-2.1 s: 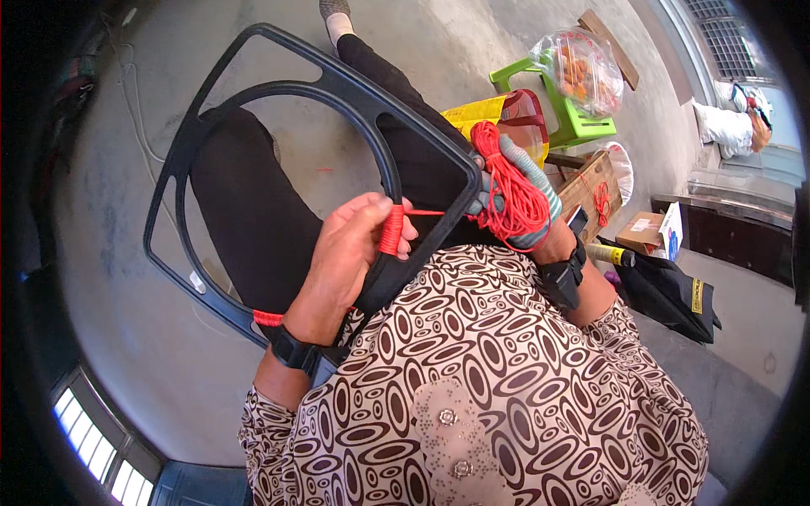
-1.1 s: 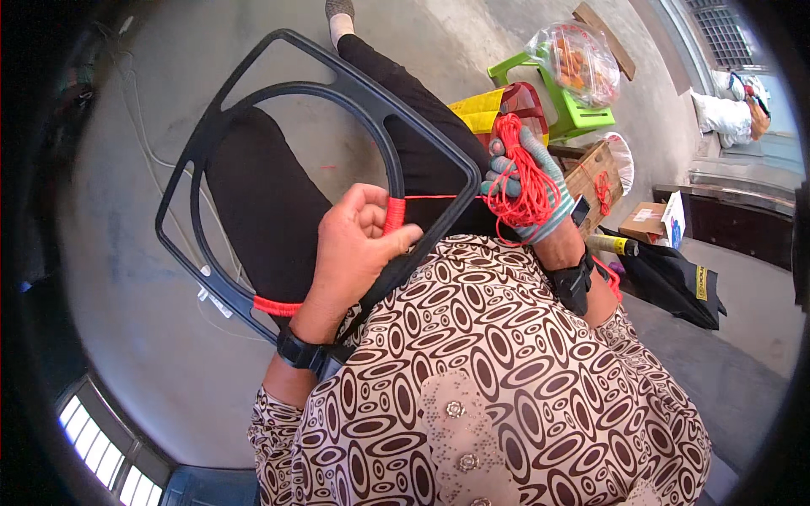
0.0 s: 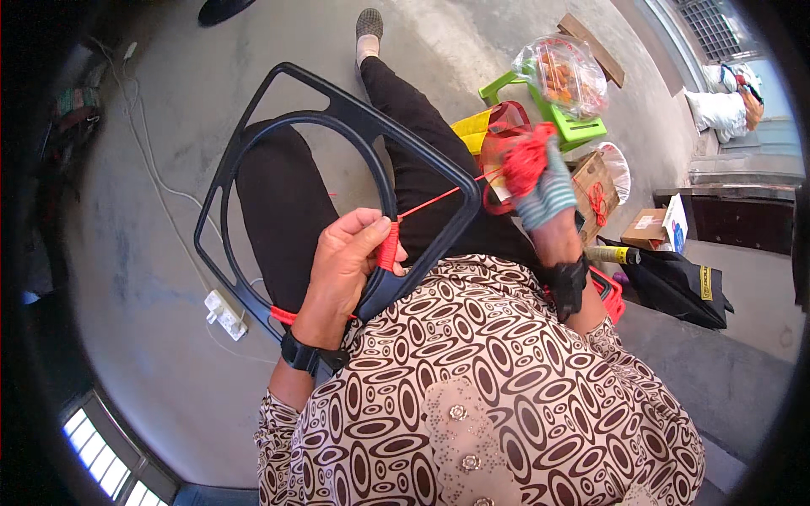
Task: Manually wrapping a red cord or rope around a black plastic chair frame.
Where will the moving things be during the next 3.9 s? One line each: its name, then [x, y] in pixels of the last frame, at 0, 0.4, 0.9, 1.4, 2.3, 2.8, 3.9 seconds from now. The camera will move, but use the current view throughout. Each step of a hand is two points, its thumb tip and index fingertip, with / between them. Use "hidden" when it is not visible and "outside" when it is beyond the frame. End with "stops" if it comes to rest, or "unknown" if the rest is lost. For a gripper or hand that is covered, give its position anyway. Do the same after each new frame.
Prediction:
bundle of red cord: [525, 158] [450, 197] [396, 190] [562, 151] [398, 209] [403, 158] [421, 198]
right hand: [554, 135]/[535, 133] [467, 185]/[454, 176] [406, 171]/[388, 185] [569, 121]/[554, 122] [402, 182]/[391, 178] [435, 135]/[421, 143] [427, 200]/[411, 183]

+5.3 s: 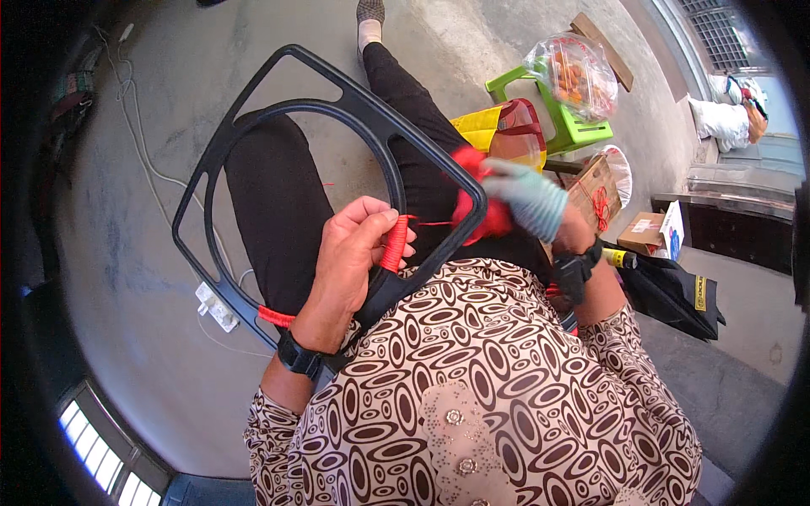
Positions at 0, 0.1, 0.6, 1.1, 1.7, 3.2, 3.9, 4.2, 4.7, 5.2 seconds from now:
black plastic chair frame: [318, 205] [319, 204] [318, 203] [318, 206] [322, 204] [320, 206] [318, 206] [321, 209] [326, 208] [332, 194]
bundle of red cord: [476, 196] [442, 213] [406, 199] [560, 157] [442, 209] [437, 202] [435, 136] [515, 209] [534, 198] [575, 166]
left hand: [390, 212]/[393, 216] [390, 215]/[391, 218] [369, 202]/[398, 202] [375, 201]/[407, 217] [392, 213]/[397, 218] [392, 212]/[398, 217] [371, 198]/[410, 213] [389, 199]/[414, 213] [398, 208]/[409, 220] [377, 207]/[381, 218]
right hand: [491, 175]/[477, 172] [450, 201]/[441, 195] [427, 155]/[402, 164] [564, 128]/[543, 132] [446, 205]/[438, 196] [440, 212]/[427, 195] [473, 110]/[447, 112] [513, 156]/[495, 173] [548, 151]/[523, 158] [564, 163]/[568, 164]

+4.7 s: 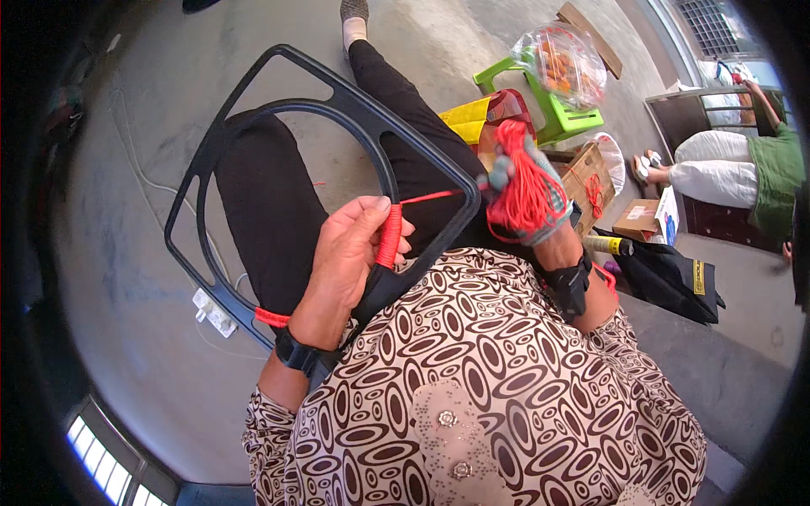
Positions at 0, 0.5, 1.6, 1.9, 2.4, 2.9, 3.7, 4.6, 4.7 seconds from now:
bundle of red cord: [521, 183] [565, 152] [367, 195] [508, 138] [578, 162] [396, 196] [374, 197] [539, 152] [481, 179]
left hand: [382, 199]/[393, 211] [360, 199]/[365, 210] [355, 192]/[388, 209] [377, 206]/[392, 214] [368, 196]/[375, 206] [370, 205]/[370, 205] [347, 194]/[380, 204] [371, 190]/[377, 199] [372, 193]/[376, 199]
right hand: [533, 136]/[508, 144] [553, 150]/[557, 151] [416, 163]/[394, 171] [535, 109]/[506, 112] [591, 138]/[567, 141] [404, 201]/[398, 193] [398, 172]/[375, 172] [547, 135]/[531, 137] [486, 158]/[473, 155]

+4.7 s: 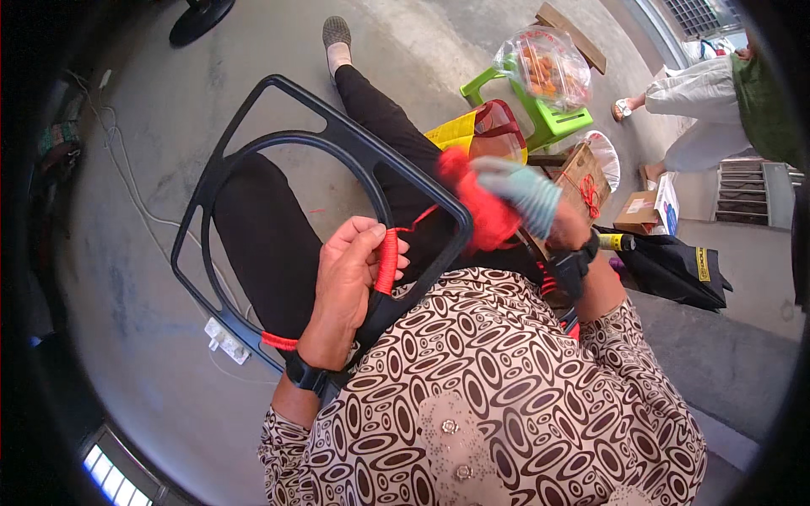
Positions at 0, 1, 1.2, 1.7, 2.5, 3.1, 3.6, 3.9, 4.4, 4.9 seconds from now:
bundle of red cord: [478, 200] [500, 142] [551, 145] [432, 233] [416, 143] [533, 184] [429, 228] [393, 227] [422, 149] [502, 203]
left hand: [376, 227]/[380, 232] [368, 230]/[399, 235] [371, 228]/[400, 233] [381, 231]/[385, 233] [361, 222]/[399, 231] [378, 220]/[387, 225] [381, 229]/[386, 231] [377, 226]/[396, 218] [365, 221]/[399, 223] [385, 224]/[409, 231]
right hand: [482, 179]/[469, 177] [516, 115]/[488, 115] [557, 123]/[535, 124] [443, 229]/[430, 222] [450, 115]/[423, 120] [533, 136]/[503, 150] [432, 229]/[409, 210] [394, 199]/[373, 191] [460, 112]/[438, 120] [515, 158]/[486, 185]

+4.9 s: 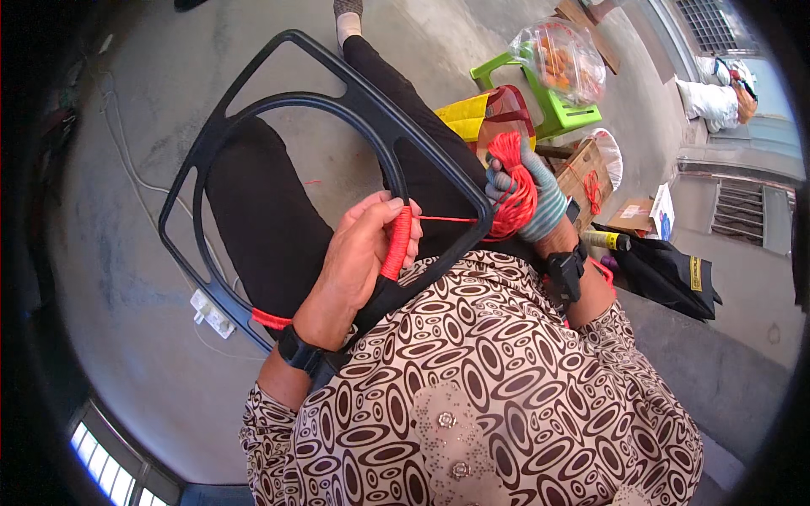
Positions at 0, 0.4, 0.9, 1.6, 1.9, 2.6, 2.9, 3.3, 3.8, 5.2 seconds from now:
black plastic chair frame: [313, 200] [311, 200] [308, 203] [302, 209] stops
bundle of red cord: [511, 186] [529, 156] [431, 217] [391, 210] [474, 127] [560, 142] [443, 210] [384, 211] [388, 153] [389, 207]
left hand: [391, 195]/[415, 206] [388, 200]/[399, 210] [372, 207]/[376, 215] [346, 201]/[386, 205] [360, 206]/[399, 221] [371, 210]/[378, 217] [371, 211]/[374, 219] [375, 213]/[383, 212] [348, 203]/[384, 208] [373, 209]/[380, 206]
right hand: [529, 142]/[497, 166] [564, 118]/[533, 123] [443, 215]/[415, 187] [413, 161]/[387, 168] [510, 95]/[479, 95] [581, 123]/[561, 120] [461, 178]/[442, 174] [387, 194]/[370, 177] [430, 112]/[405, 122] [393, 203]/[371, 192]

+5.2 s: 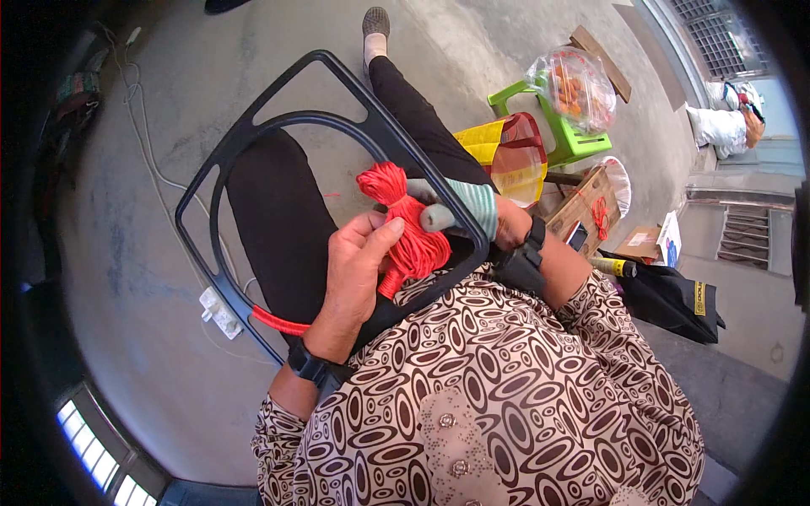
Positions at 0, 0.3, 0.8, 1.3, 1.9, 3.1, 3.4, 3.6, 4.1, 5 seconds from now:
bundle of red cord: [406, 220] [405, 221] [473, 133] [586, 192] [464, 236] [391, 208] [379, 202] [381, 211] [531, 130] [584, 190]
left hand: [392, 220]/[398, 219] [374, 215]/[400, 222] [367, 211]/[401, 225] [389, 212]/[401, 221] [391, 220]/[394, 225] [377, 219]/[403, 215] [378, 219]/[406, 216] [370, 218]/[403, 218] [397, 227]/[416, 231] [394, 218]/[401, 227]
right hand: [410, 217]/[389, 206] [429, 194]/[407, 195] [501, 114]/[478, 111] [587, 166]/[568, 164] [478, 221]/[463, 209] [452, 132]/[438, 144] [418, 203]/[395, 195] [420, 229]/[400, 216] [568, 144]/[551, 134] [590, 156]/[565, 166]

